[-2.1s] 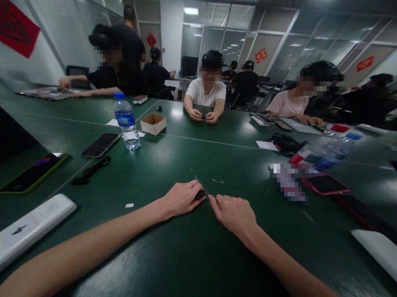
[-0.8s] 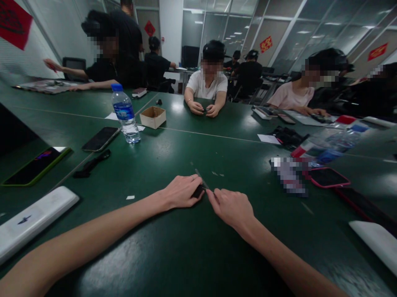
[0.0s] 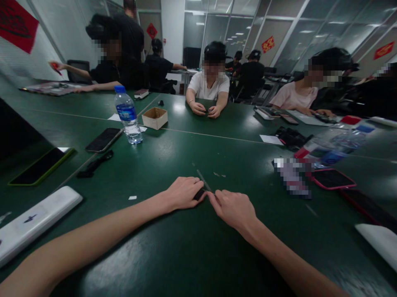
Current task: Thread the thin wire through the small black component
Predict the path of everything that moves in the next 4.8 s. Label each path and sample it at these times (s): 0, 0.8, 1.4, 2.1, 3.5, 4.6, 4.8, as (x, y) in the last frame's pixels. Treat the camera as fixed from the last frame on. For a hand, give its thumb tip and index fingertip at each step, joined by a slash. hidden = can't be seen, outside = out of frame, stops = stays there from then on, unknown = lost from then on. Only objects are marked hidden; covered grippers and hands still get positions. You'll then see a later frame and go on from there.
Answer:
thin wire tool with black handle: (207, 192) (208, 192) (208, 192) (208, 193) (207, 202) (210, 202) (211, 197)
right hand: (209, 194)/(218, 200) (211, 195)/(218, 201) (212, 194)/(220, 201) (210, 194)/(218, 200) (209, 203)/(215, 207) (205, 203)/(209, 198) (209, 198)/(209, 193)

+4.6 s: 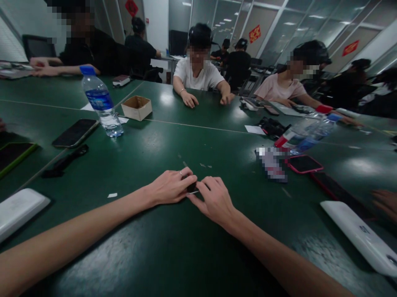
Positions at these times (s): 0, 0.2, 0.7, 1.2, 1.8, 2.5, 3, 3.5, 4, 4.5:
small black component: (192, 186) (192, 183) (188, 183) (188, 185) (187, 184) (185, 190) (186, 188) (184, 184) stops
thin wire tool with black handle: (196, 192) (197, 187) (193, 191) (193, 193) (193, 193) (194, 202) (190, 199) (194, 182) stops
left hand: (189, 189)/(193, 181) (190, 188)/(193, 180) (191, 185)/(191, 180) (191, 187)/(191, 183) (190, 188)/(192, 182) (189, 194)/(194, 184) (188, 190)/(190, 184) (192, 185)/(186, 182) stops
right hand: (191, 194)/(195, 188) (195, 189)/(195, 184) (196, 190)/(195, 182) (196, 192)/(194, 185) (196, 190)/(194, 183) (194, 193)/(188, 184) (191, 195)/(190, 183) (197, 185)/(196, 184) stops

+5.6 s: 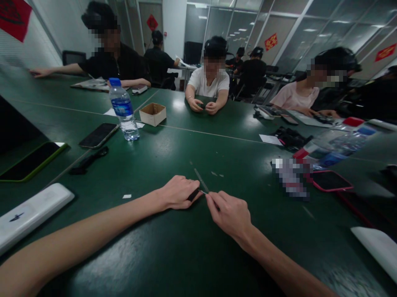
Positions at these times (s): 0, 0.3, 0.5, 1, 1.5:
thin wire tool with black handle: (206, 194) (205, 194) (206, 194) (204, 206) (209, 193)
right hand: (208, 197)/(208, 197) (209, 198)/(207, 196) (209, 198)/(208, 197) (204, 212)/(204, 213) (213, 194)/(215, 197)

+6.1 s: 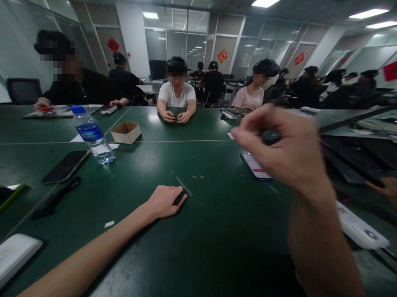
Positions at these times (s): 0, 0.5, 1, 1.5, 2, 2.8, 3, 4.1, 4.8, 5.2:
thin wire tool with black handle: (239, 134) (197, 195) (191, 186) (188, 188) (189, 193) (190, 195) (190, 195) (190, 191) (190, 192) (191, 195)
right hand: (233, 135)/(234, 133) (201, 197)/(198, 193) (197, 190)/(192, 186) (192, 190)/(190, 191) (191, 193)/(197, 197) (191, 196)/(197, 199) (191, 197)/(199, 200) (193, 191)/(196, 190) (192, 194)/(196, 193) (195, 195)/(196, 195)

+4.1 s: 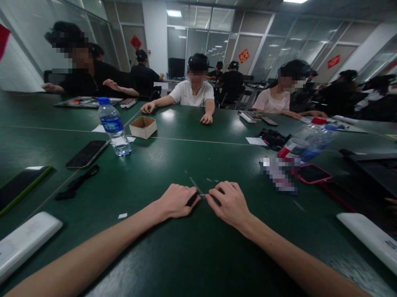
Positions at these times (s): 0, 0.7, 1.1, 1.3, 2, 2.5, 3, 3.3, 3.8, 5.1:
thin wire tool with black handle: (205, 195) (205, 196) (205, 199) (206, 206) (206, 196) (205, 197) (203, 201) (205, 197) stops
right hand: (208, 196)/(210, 195) (207, 198)/(210, 198) (209, 200)/(211, 200) (206, 211)/(210, 211) (209, 197)/(212, 199) (210, 198)/(212, 198) (207, 204)/(209, 204) (211, 198)/(212, 197) (210, 198)/(211, 196) (211, 198)/(212, 199)

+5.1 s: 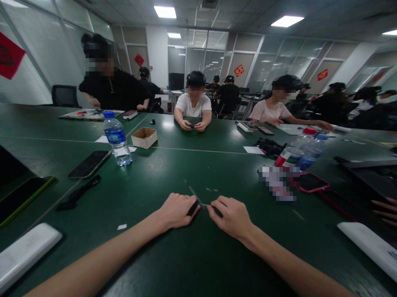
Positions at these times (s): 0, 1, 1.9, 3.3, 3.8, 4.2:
left hand: (198, 207)/(192, 205) (200, 210)/(193, 208) (198, 205)/(192, 205) (196, 208)/(200, 202) (199, 210)/(196, 199) (197, 208)/(196, 202)

